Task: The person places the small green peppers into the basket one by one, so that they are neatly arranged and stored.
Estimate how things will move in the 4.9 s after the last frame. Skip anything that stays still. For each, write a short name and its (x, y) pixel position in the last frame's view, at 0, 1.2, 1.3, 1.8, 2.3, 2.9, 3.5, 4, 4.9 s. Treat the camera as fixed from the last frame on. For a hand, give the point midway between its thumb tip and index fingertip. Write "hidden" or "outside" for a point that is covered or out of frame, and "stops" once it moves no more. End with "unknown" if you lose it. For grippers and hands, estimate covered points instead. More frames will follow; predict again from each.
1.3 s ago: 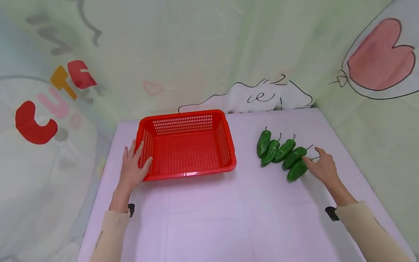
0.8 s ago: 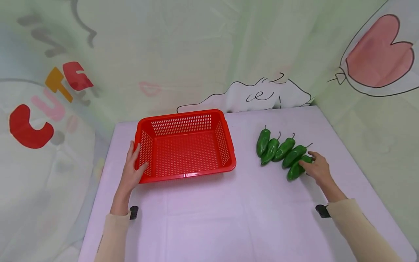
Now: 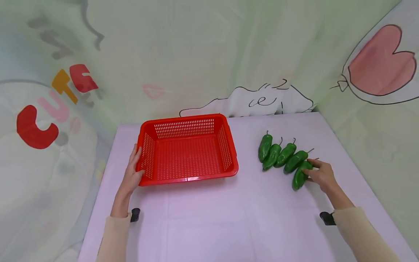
small green pepper: (302, 175) (263, 145) (261, 145) (248, 145) (216, 143) (182, 151) (159, 160) (154, 165) (157, 167)
right hand: (315, 166) (274, 132) (272, 132) (259, 133) (226, 131) (192, 139) (167, 148) (163, 153) (165, 154)

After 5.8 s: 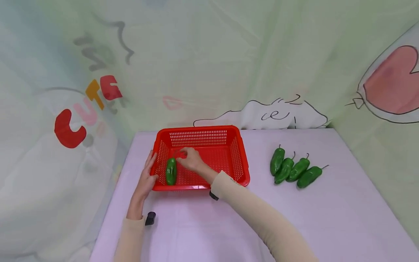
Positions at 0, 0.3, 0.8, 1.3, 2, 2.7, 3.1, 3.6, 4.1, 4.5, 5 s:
right hand: (188, 155) (194, 153) (212, 145) (238, 137) (272, 140) (289, 147) (312, 151) (335, 162) (334, 172) (328, 171) (325, 170)

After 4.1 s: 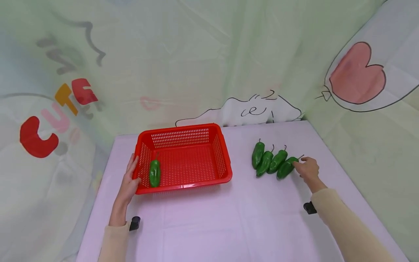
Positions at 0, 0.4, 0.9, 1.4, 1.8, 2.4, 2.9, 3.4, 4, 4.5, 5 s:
small green pepper: (287, 167) (288, 168) (287, 168) (289, 161) (282, 157) (271, 152) (259, 150) (253, 149) (246, 148) (238, 146) (227, 145)
right hand: (308, 161) (303, 160) (301, 160) (302, 153) (296, 147) (284, 143) (272, 139) (265, 138) (259, 137) (250, 135) (238, 134)

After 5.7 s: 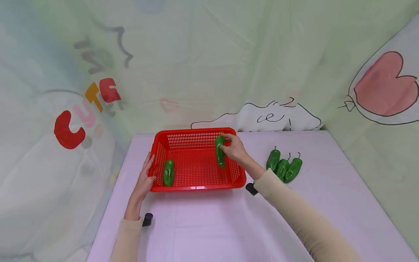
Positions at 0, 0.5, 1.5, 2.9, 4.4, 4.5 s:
small green pepper: (220, 151) (200, 157) (183, 172) stops
right hand: (230, 141) (210, 146) (193, 161) (217, 145) (305, 148) (309, 154)

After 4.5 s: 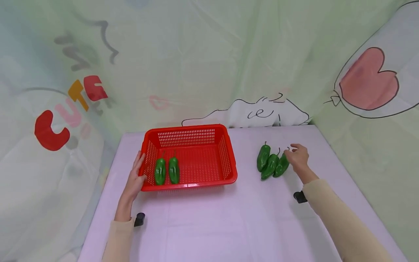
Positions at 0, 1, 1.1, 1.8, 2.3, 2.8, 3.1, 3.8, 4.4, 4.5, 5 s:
small green pepper: (282, 165) (282, 165) (282, 166) (282, 163) (276, 155) (257, 148) (241, 146) (212, 147) (196, 154) (194, 156) (189, 166)
right hand: (298, 148) (296, 157) (296, 157) (295, 154) (290, 146) (270, 138) (253, 135) (223, 135) (207, 143) (205, 145) (200, 155)

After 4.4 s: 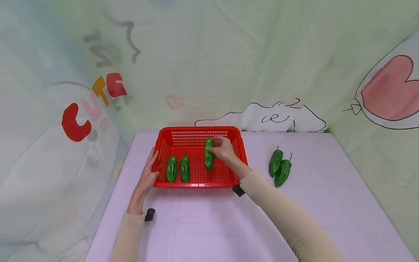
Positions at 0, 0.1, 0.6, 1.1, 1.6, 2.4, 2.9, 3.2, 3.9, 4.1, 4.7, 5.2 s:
small green pepper: (209, 154) (207, 156) (201, 166) (200, 169) (199, 170) stops
right hand: (220, 144) (218, 146) (212, 155) (210, 160) (210, 160) (222, 148) (240, 141) (259, 134) (295, 144) (299, 148) (299, 161) (295, 163)

